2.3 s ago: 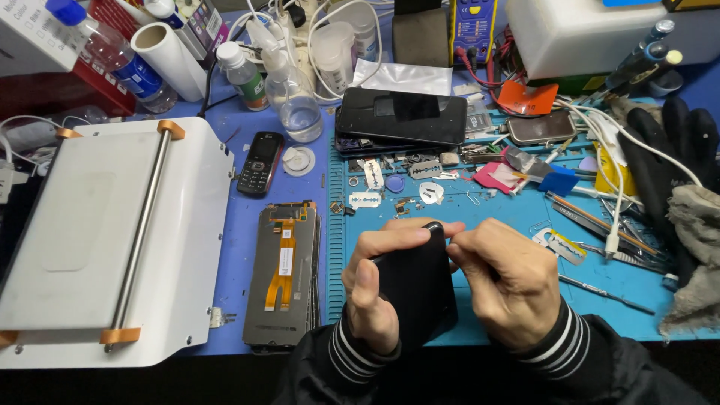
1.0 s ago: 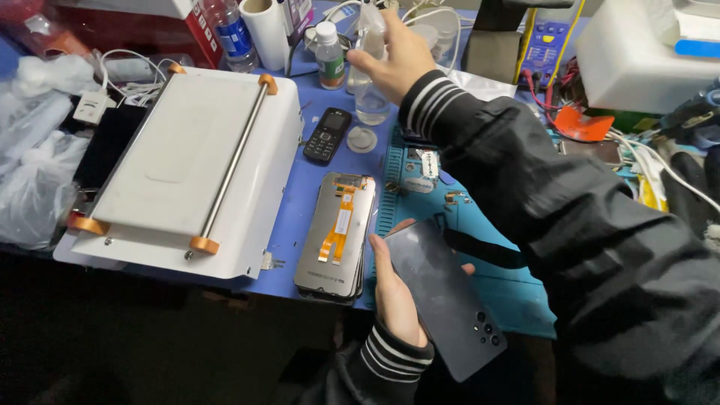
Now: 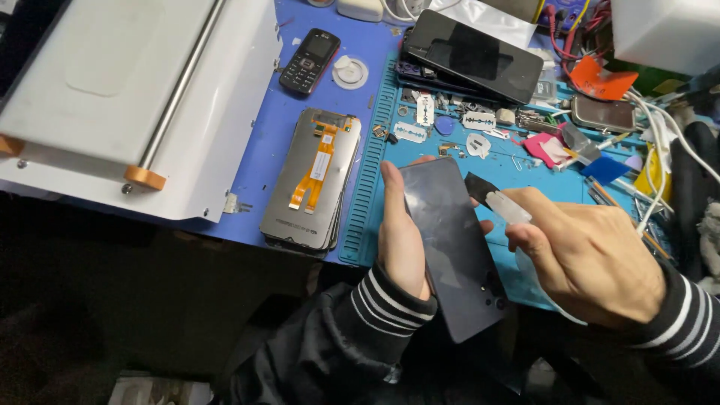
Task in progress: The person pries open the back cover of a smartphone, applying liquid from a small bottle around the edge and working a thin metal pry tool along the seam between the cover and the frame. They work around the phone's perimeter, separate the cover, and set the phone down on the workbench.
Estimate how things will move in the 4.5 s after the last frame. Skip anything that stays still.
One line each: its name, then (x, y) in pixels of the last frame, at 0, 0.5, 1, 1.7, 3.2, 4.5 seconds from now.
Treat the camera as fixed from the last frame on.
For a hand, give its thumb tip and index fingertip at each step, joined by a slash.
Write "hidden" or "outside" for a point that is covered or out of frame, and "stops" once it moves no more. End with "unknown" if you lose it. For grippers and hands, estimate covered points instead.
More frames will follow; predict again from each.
dark gray smartphone: (452, 247) (453, 252) (461, 262) (450, 228) (570, 245) (567, 251)
clear spray bottle: (542, 270) (602, 233) outside (386, 2) stops
thin black pry strip: (480, 188) (480, 188) (480, 188) (480, 188) (551, 240) (599, 259)
left hand: (381, 162)/(439, 162) (390, 170)/(442, 173) (395, 183)/(448, 171) (385, 157)/(440, 144) (564, 199)/(597, 211) (555, 212)/(597, 210)
right hand: (517, 231)/(504, 209) (624, 171)/(578, 134) (456, 242)/(442, 218) (506, 152)/(514, 113) (570, 241)/(566, 234) (584, 223)/(580, 218)

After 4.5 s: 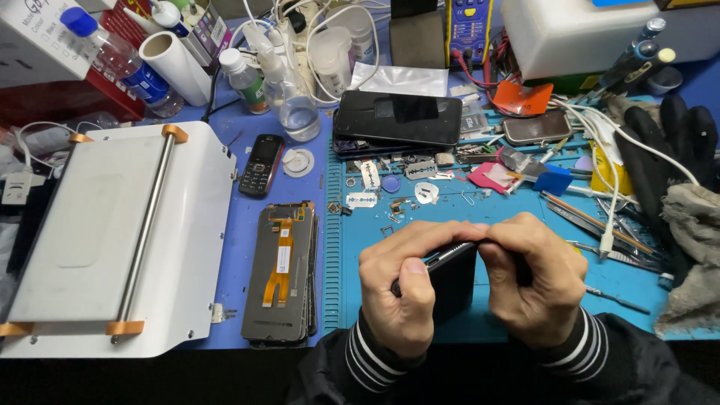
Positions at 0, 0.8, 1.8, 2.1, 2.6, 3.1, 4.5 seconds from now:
dark gray smartphone: (450, 283) (430, 289) (385, 299) (378, 298) (377, 296) (384, 282) (401, 299)
thin black pry strip: (520, 268) (467, 264) hidden hidden hidden hidden hidden
left hand: (421, 255)/(474, 236) (392, 269)/(456, 247) (306, 305)/(347, 266) (298, 302)/(329, 260) (309, 300)/(351, 262) (331, 282)/(391, 244) (318, 303)/(367, 261)
right hand: (485, 243)/(485, 237) (471, 268)/(465, 263) (479, 292)/(464, 291) (480, 293)/(465, 290) (461, 287)/(449, 290) (416, 256)/(413, 258) (494, 300)/(469, 289)

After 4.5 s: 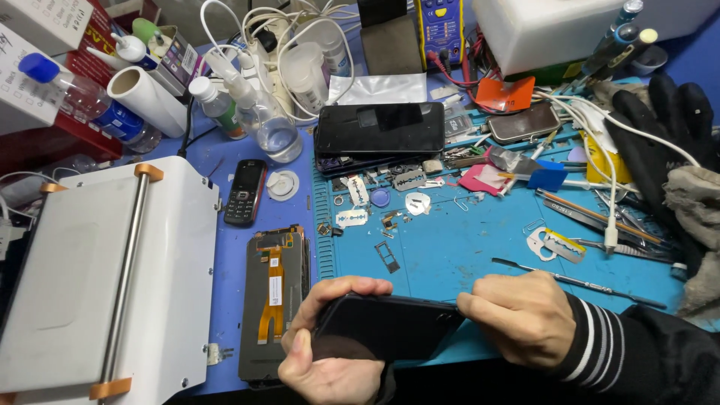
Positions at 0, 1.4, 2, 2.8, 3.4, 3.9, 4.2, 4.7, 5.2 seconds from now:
dark gray smartphone: (388, 327) (394, 328) (407, 324) (402, 318) (404, 316) (410, 323) (409, 322) (404, 325) (398, 323)
left hand: (303, 342)/(351, 292) (342, 339)/(396, 277) (342, 331)/(399, 274) (330, 311)/(396, 266) (341, 310)/(411, 263) (360, 321)/(426, 267) (361, 322)/(421, 265) (345, 324)/(416, 274) (336, 319)/(414, 275)
right hand: (487, 314)/(461, 304) (416, 291)/(406, 290) (462, 302)/(451, 302) (490, 309)/(467, 310) (463, 300)/(455, 303) (442, 282)/(444, 293) (434, 275)/(437, 284) (454, 297)/(446, 306) (454, 304)/(447, 310)

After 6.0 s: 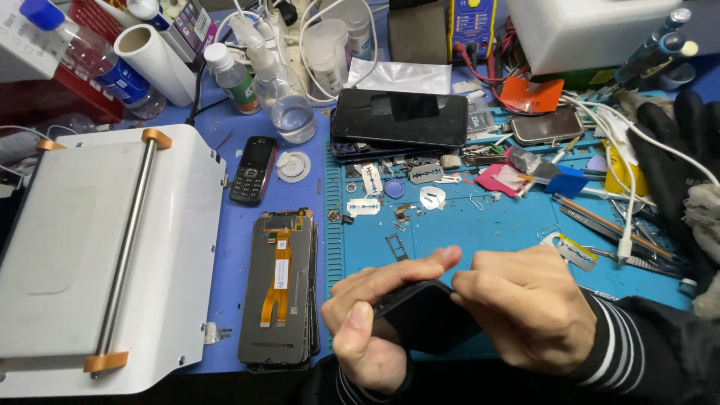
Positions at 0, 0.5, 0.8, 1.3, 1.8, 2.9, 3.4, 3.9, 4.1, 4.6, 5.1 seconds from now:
dark gray smartphone: (425, 316) (426, 316) (423, 311) (437, 310) (428, 305) (420, 289) (419, 287) (426, 293) (442, 300) (465, 305) (475, 310)
thin black pry strip: hidden hidden hidden hidden hidden (503, 286) (462, 272) hidden hidden hidden hidden
left hand: (371, 310)/(443, 272) (361, 301)/(443, 269) (360, 295)/(445, 261) (379, 295)/(451, 254) (376, 284)/(454, 255) (367, 264)/(436, 234) (371, 260)/(437, 232) (383, 271)/(453, 242) (398, 273)/(466, 243) (422, 278)/(486, 247) (445, 282)/(507, 271)
right hand: (469, 290)/(463, 301) (491, 310)/(477, 316) (488, 302)/(477, 308) (465, 276)/(467, 288) (480, 280)/(477, 293) (467, 271)/(466, 271) (467, 270)/(473, 274) (470, 259)/(474, 266) (474, 251)/(473, 249) (496, 247)/(496, 249) (527, 253)/(518, 263)

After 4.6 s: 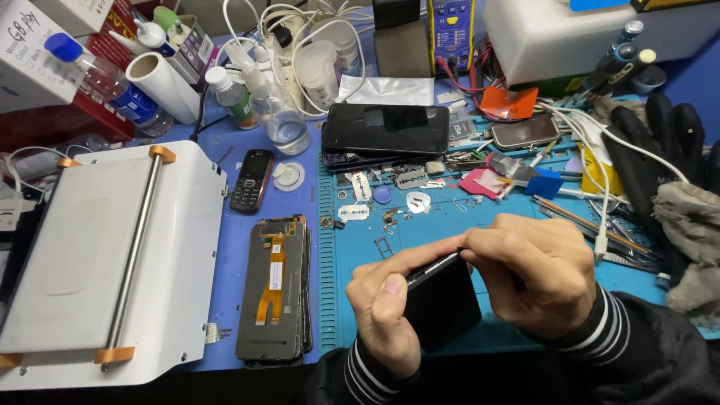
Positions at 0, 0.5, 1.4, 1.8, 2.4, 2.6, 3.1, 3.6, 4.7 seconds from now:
dark gray smartphone: (441, 301) (451, 306) (400, 293) (445, 301) (460, 293) (462, 293) (457, 295) (459, 300) (455, 304)
thin black pry strip: hidden hidden (544, 270) (518, 265) (575, 294) (577, 294) (572, 298) (568, 282) (541, 275)
left hand: (400, 277)/(460, 249) (420, 280)/(481, 270) (332, 278)/(404, 232) (410, 301)/(457, 252) (428, 293)/(488, 273) (432, 294)/(491, 275) (428, 293)/(489, 275) (435, 277)/(485, 275) (446, 270)/(485, 285)
right hand: (469, 248)/(470, 250) (496, 252)/(491, 262) (522, 250)/(522, 251) (512, 260)/(522, 250) (527, 263)/(531, 266) (530, 265)/(533, 267) (510, 263)/(519, 262) (501, 253)/(507, 257) (499, 269)/(487, 263)

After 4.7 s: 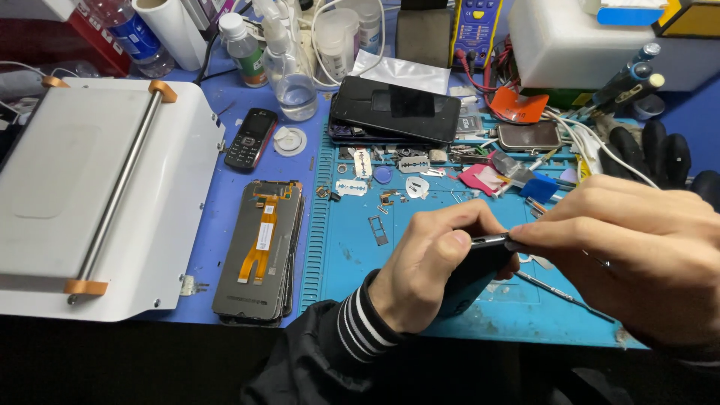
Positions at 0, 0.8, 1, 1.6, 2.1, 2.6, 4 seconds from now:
dark gray smartphone: (475, 270) (483, 264) (484, 262) (533, 262) (552, 275) (558, 276) (462, 304)
thin black pry strip: (568, 250) (569, 237) (585, 234) (570, 255) hidden hidden (549, 306)
left hand: (476, 232)/(504, 257) (475, 211)/(513, 247) (478, 209)/(515, 246) (507, 247)/(542, 290) (537, 264)/(542, 303) (546, 256)/(524, 318) (549, 311)/(537, 271)
right hand: (526, 240)/(513, 235) (518, 273)/(514, 208) (547, 242)/(517, 226) (578, 271)/(573, 244) (578, 271)/(581, 260) (573, 259)/(580, 259) (551, 302)/(551, 307)

